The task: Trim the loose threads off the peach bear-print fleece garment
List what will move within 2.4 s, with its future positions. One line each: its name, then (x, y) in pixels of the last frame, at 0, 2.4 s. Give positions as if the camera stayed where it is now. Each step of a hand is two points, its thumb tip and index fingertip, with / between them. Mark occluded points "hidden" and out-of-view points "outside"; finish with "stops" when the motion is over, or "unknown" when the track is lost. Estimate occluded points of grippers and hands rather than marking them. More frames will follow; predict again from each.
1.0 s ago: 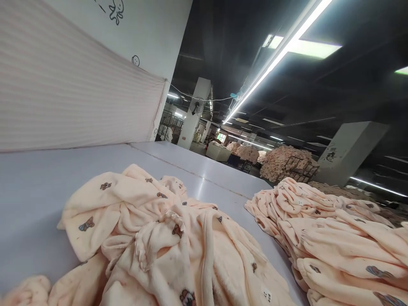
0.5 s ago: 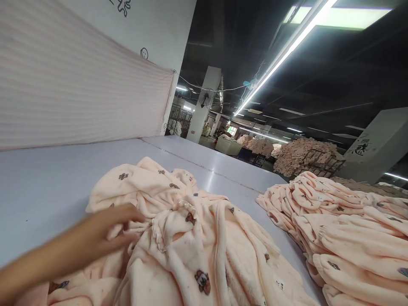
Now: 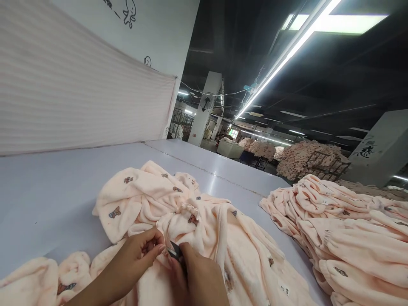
peach bear-print fleece garment: (185, 238) (172, 282)
left hand: (165, 242)/(161, 253) outside

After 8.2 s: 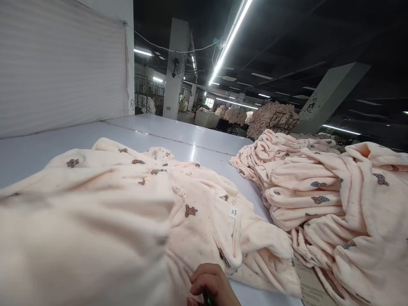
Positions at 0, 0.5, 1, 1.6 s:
green thread snips: hidden hidden (196, 264) (163, 237)
peach bear-print fleece garment: (207, 229) (207, 229) (183, 230) (188, 228)

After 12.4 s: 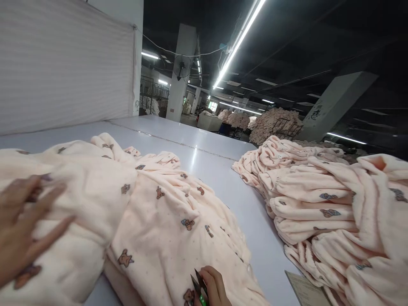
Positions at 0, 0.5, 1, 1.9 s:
green thread snips: hidden (196, 242) outside outside
peach bear-print fleece garment: (163, 238) (163, 238) (163, 238) (154, 270)

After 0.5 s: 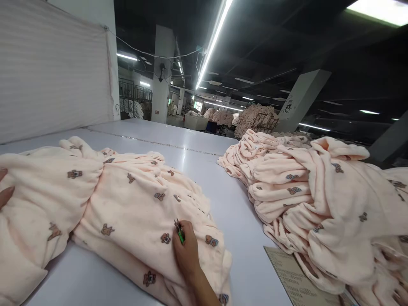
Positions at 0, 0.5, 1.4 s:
green thread snips: (180, 233) (243, 300) outside
peach bear-print fleece garment: (137, 217) (137, 217) (132, 257)
right hand: (177, 233)/(174, 230) (235, 285)/(232, 281) outside

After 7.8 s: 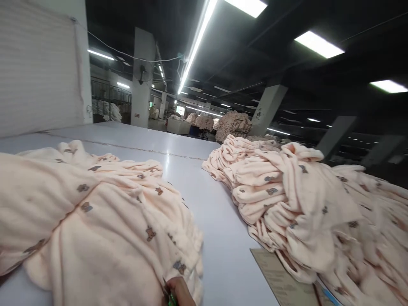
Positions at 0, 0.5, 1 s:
peach bear-print fleece garment: (112, 247) (109, 258) (103, 281)

